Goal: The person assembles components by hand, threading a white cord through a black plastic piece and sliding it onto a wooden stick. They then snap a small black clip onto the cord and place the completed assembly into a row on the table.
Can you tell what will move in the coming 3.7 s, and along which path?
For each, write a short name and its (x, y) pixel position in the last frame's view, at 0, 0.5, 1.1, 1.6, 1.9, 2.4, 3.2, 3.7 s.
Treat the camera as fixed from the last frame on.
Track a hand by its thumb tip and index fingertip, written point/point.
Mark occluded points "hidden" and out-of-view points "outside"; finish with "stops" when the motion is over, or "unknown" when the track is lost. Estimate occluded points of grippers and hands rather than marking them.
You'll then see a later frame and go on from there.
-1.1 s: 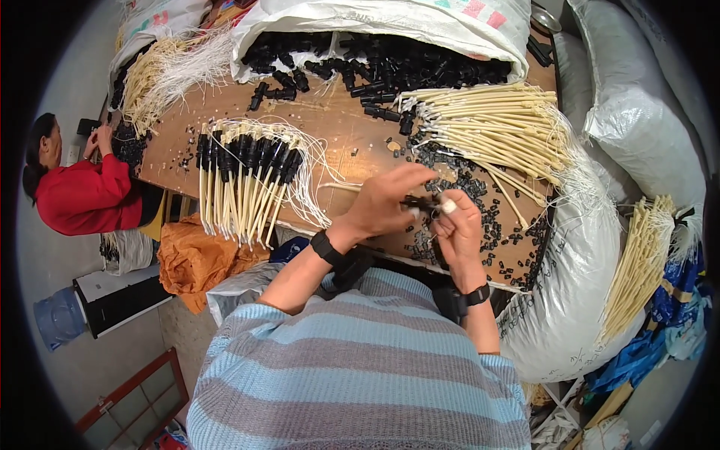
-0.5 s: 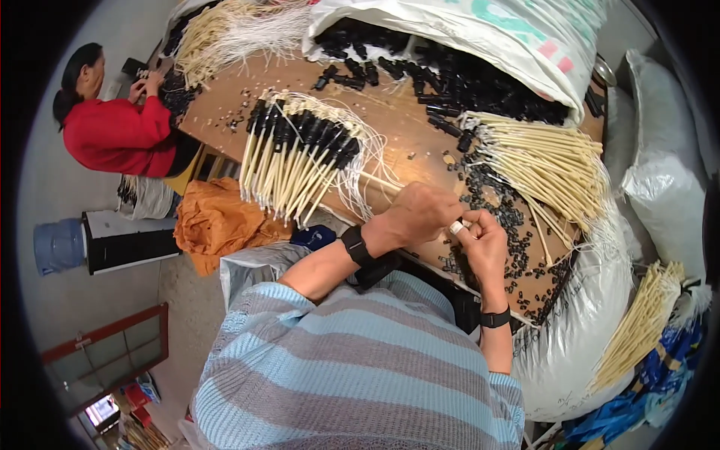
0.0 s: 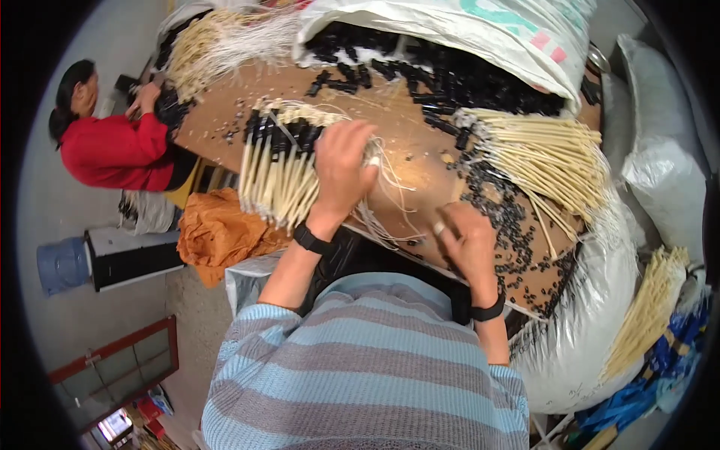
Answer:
black plastic tube piece: (441, 124) (435, 150) (434, 172) (433, 175) (417, 166) (424, 172) (400, 179) (434, 207)
wooden stick with white cord: (543, 228) (521, 213) (473, 195) (472, 196) (467, 196) (470, 204) (422, 179) (431, 207)
left hand: (369, 154)/(371, 126) (423, 141)/(426, 129) (421, 169)/(431, 161) (425, 181)/(433, 167) (421, 174)/(430, 159) (426, 181)/(435, 163) (407, 189)/(409, 183) (430, 216)/(440, 198)
right hand: (444, 220)/(450, 211) (528, 232)/(532, 228) (488, 229)/(488, 215) (487, 234)/(488, 221) (483, 236)/(483, 222) (486, 239)/(486, 224) (511, 241)/(506, 237) (455, 227)/(458, 217)

